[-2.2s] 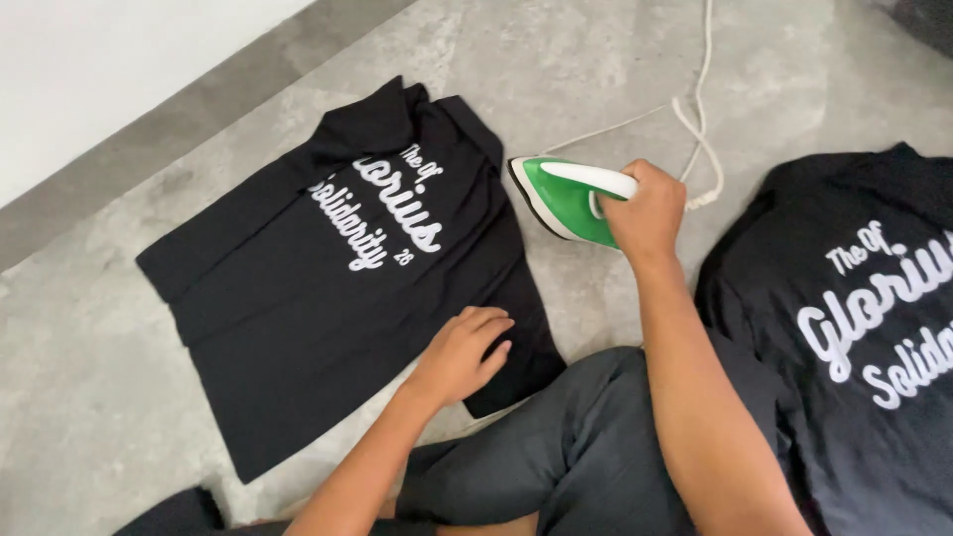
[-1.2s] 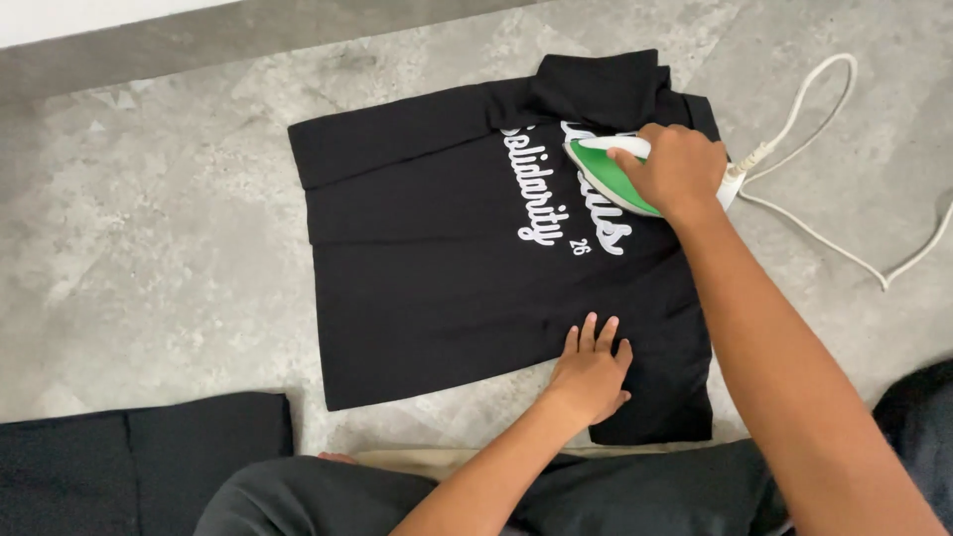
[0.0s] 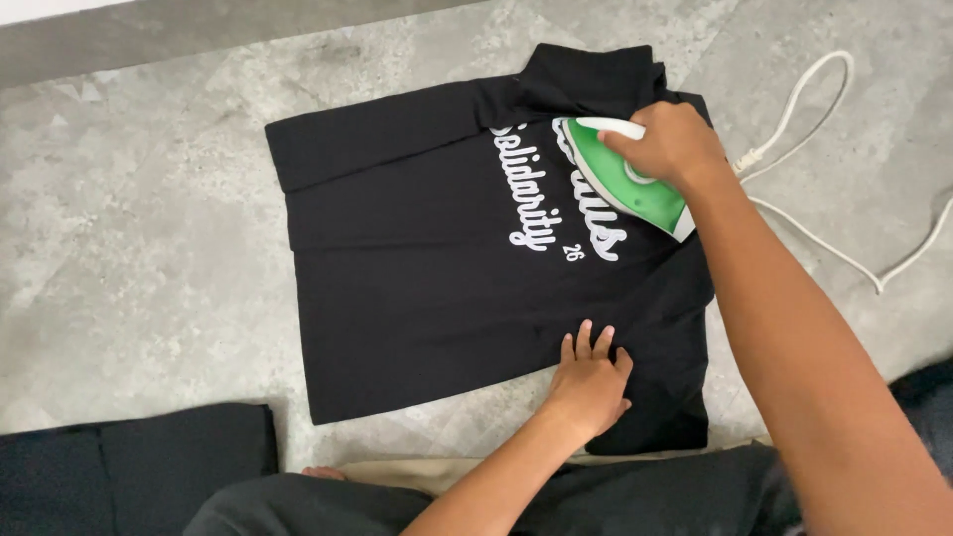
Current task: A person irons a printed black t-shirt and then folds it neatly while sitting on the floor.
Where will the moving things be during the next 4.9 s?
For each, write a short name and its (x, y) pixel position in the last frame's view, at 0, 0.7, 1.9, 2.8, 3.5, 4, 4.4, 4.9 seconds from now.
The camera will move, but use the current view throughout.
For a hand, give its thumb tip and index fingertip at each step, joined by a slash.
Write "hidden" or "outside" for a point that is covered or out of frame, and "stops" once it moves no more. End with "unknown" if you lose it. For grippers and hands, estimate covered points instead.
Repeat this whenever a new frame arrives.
green and white corded iron: (628, 176) (631, 202) (625, 179) (631, 189) (639, 215) stops
black t-shirt with white lettering: (497, 246) (497, 246) (497, 246) (497, 246) (495, 274) (497, 274) (492, 269) (490, 268)
left hand: (623, 406)/(621, 352) (623, 406)/(620, 354) (626, 408)/(621, 358) (630, 407)/(622, 359) (634, 435)/(620, 393) (635, 439)/(624, 397) (639, 433)/(642, 432) (603, 313)/(606, 313)
right hand: (604, 139)/(632, 145) (595, 182)/(623, 184) (595, 147)/(626, 153) (598, 165)/(629, 162) (612, 185)/(651, 193) (619, 173)/(652, 185) (615, 172)/(644, 184) (618, 174)/(654, 189)

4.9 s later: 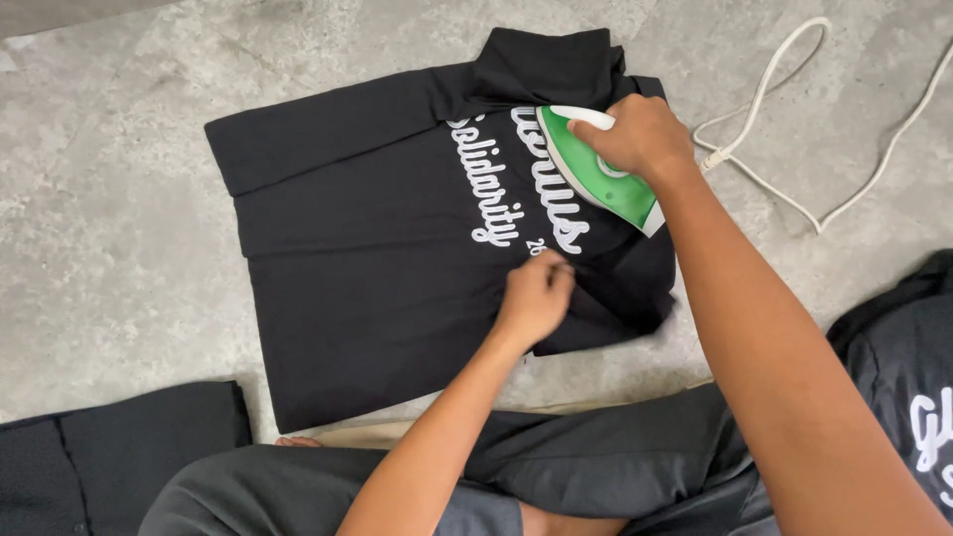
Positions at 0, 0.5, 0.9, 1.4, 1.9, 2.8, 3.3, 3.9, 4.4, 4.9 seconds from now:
green and white corded iron: (600, 165) (598, 165) (597, 177) (599, 183) (586, 169) (569, 160) (559, 184) (556, 171) (550, 159) (553, 162)
left hand: (564, 274)/(567, 274) (524, 270)/(526, 247) (589, 334)/(605, 295) (587, 326)/(592, 316) (595, 338)/(602, 325) (604, 355)/(602, 342) (453, 183)/(445, 140) (371, 53)/(369, 57) (282, 148)/(269, 125) (277, 85)/(263, 70)
right hand: (577, 129)/(613, 144) (574, 129)/(610, 143) (564, 162)/(595, 162) (572, 149)/(603, 162) (558, 133)/(590, 145) (538, 120)/(581, 134) (524, 156)/(562, 166) (524, 142)/(560, 159) (517, 135)/(553, 142) (521, 138)/(556, 150)

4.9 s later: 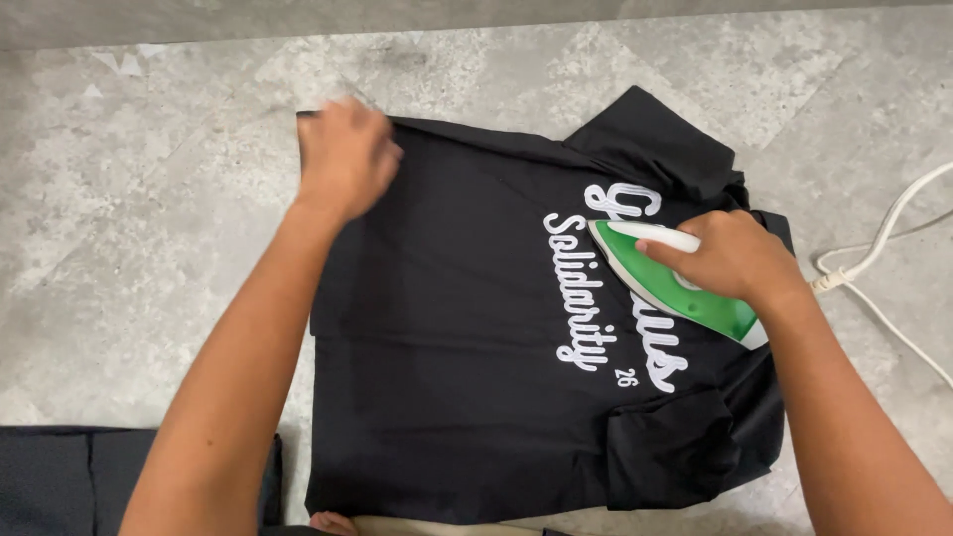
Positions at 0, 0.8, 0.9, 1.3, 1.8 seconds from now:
green and white corded iron: (675, 278) (677, 261) (675, 270) (670, 264) (574, 255)
left hand: (391, 150)/(380, 134) (429, 205)/(420, 168) (369, 228)/(359, 190) (319, 256)/(313, 219) (301, 260)/(305, 225)
right hand: (644, 248)/(677, 262) (653, 223)/(683, 241) (648, 235)/(676, 247) (639, 231)/(669, 236) (540, 223)/(569, 220)

